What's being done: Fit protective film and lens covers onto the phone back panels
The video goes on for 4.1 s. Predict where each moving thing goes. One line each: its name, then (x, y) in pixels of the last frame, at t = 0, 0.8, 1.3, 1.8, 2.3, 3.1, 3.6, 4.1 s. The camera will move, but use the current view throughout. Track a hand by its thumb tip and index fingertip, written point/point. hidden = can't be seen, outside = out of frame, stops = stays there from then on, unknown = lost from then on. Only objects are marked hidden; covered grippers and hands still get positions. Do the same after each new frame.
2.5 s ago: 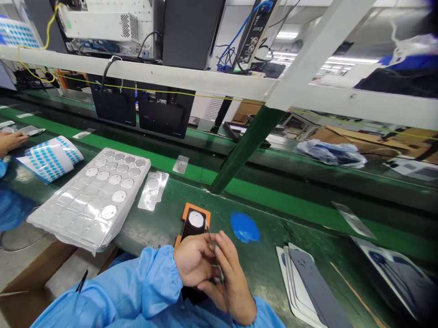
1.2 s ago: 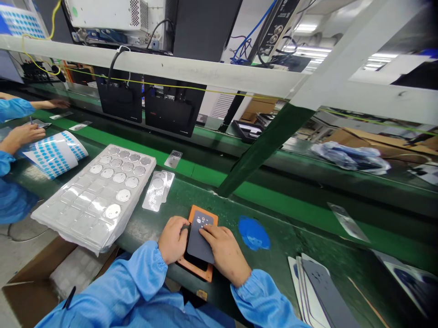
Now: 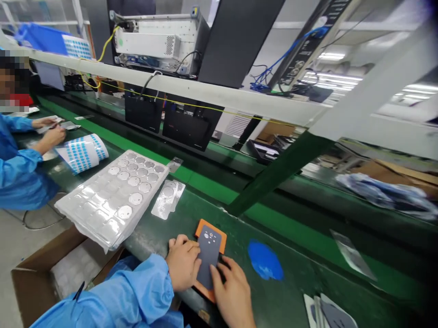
grey phone back panel: (207, 256) (173, 195) stops
grey phone back panel: (338, 318) (338, 318) (338, 318) (338, 318) (338, 318) (338, 318) (338, 318) outside
round white lens cover: (136, 200) (136, 200) (136, 200) (136, 197) (196, 249) (211, 236) (214, 237) (214, 238)
left hand: (200, 263)/(205, 253) (167, 206)/(167, 196) (119, 183)/(120, 182) (139, 201)/(137, 190) (197, 251)/(197, 243) (194, 244)/(198, 242) (205, 246)/(214, 242) (204, 243)/(209, 241)
right hand: (217, 263)/(218, 259) (181, 214)/(173, 200) (162, 211)/(162, 209) (177, 239)/(177, 228) (207, 259)/(197, 241) (213, 242)/(208, 234) (270, 275)/(273, 266) outside

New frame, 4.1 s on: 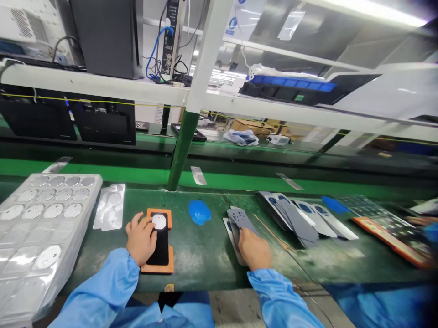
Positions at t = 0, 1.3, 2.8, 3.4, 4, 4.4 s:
grey phone back panel: (244, 230) (140, 271) (150, 270) (151, 274) (160, 242) (154, 232)
round blue protective film: hidden (161, 239) (166, 241) (195, 213) hidden hidden
left hand: (153, 231)/(157, 227) (155, 261)/(156, 249) (159, 264)/(161, 250) (153, 261)/(153, 243) (160, 244)/(158, 227) (141, 247)/(145, 239)
right hand: (243, 231)/(242, 233) (166, 248)/(161, 247) (167, 255)/(167, 262) (204, 213)/(201, 214) (174, 244)/(162, 229) (168, 236)/(157, 227)

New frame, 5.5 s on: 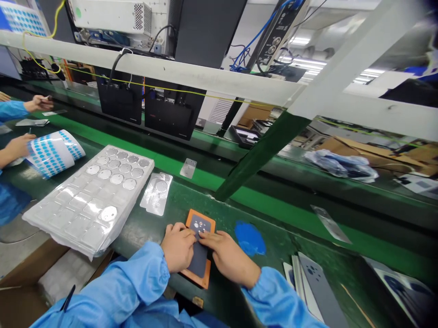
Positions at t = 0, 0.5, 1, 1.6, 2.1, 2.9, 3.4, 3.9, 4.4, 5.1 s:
grey phone back panel: (198, 246) (197, 257) (198, 255) (156, 193) stops
grey phone back panel: (320, 290) (320, 290) (320, 290) (320, 290) (320, 290) (320, 290) (320, 290) (320, 290) (320, 290) (322, 275)
round white lens cover: (109, 213) (109, 213) (109, 213) (109, 213) (107, 215) (135, 225) (198, 229) (199, 226) (203, 228) (205, 228)
left hand: (192, 245)/(198, 242) (189, 251)/(191, 249) (196, 258)/(195, 242) (106, 206)/(109, 200) (107, 214)/(109, 203) (130, 222)/(131, 219) (178, 238)/(179, 236) (178, 239)/(180, 240) (195, 231)/(202, 226) (207, 237)/(206, 230)
right hand: (211, 242)/(195, 235) (186, 208)/(187, 199) unknown

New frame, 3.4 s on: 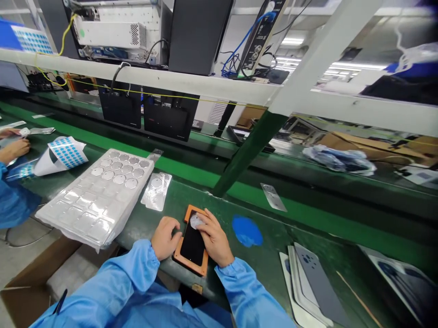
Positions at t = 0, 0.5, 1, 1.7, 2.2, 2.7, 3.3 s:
grey phone back panel: (320, 282) (320, 282) (320, 282) (307, 256) (195, 254) (193, 261) (192, 263)
round blue protective film: hidden hidden hidden (302, 231) (199, 232) (201, 237) (202, 239)
left hand: (178, 230)/(179, 228) (178, 232)/(180, 232) (194, 224)/(201, 219) (204, 228)/(204, 222) (195, 251)/(201, 233) (192, 253)/(201, 238) (193, 254)/(203, 238)
right hand: (204, 225)/(197, 224) (201, 230)/(194, 223) (230, 236)/(227, 228) (340, 277)/(336, 265) (202, 246)/(198, 241) (203, 248)/(197, 246) (203, 250)/(201, 257)

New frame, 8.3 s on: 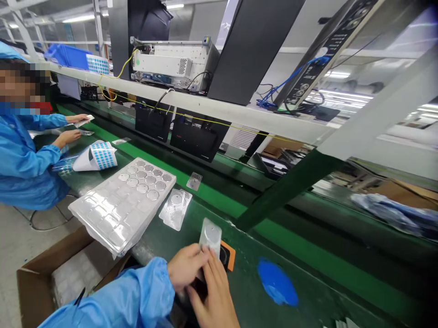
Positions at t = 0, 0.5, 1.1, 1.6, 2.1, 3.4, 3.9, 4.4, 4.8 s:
grey phone back panel: (209, 246) (178, 206) stops
grey phone back panel: outside outside outside outside outside outside outside (257, 318) (243, 316)
round white lens cover: (153, 194) (153, 194) (153, 194) (162, 192) (226, 259) (220, 251) stops
round blue protective film: outside outside outside outside outside outside (314, 317) (249, 285) (241, 290)
left hand: (209, 252)/(214, 252) (127, 209)/(130, 204) (142, 185)/(139, 182) (168, 191)/(163, 190) (211, 255)/(208, 252) (214, 258)/(222, 257) (219, 259)/(221, 256) (235, 294)/(233, 275) (221, 302)/(220, 278)
right hand: (198, 278)/(202, 252) (167, 220)/(168, 209) (188, 261)/(189, 256) (193, 259)/(193, 250) (224, 271)/(228, 246) outside outside (234, 312)/(231, 296) (240, 305)/(236, 297)

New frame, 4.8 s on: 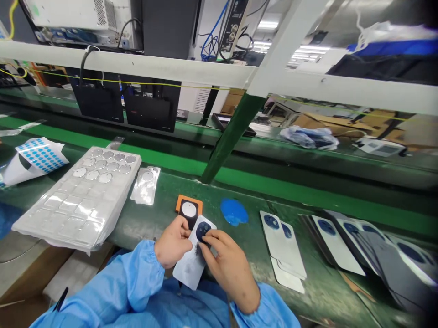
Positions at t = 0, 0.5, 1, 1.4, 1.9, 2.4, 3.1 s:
grey phone back panel: (194, 253) (195, 252) (196, 252) (197, 252) (196, 249) (200, 247) (187, 218)
round blue protective film: (203, 231) (204, 231) (204, 231) (205, 229) (241, 205) hidden hidden
left hand: (191, 247)/(188, 230) (193, 247)/(191, 232) (192, 248)/(192, 234) (193, 247)/(192, 234) (190, 243)/(186, 226) (195, 243)/(194, 218) (169, 229)/(174, 221)
right hand: (204, 243)/(201, 238) (205, 243)/(200, 241) (206, 245)/(201, 239) (206, 242)/(203, 247) (244, 205)/(240, 207) (202, 261)/(206, 227) (197, 224)/(190, 217)

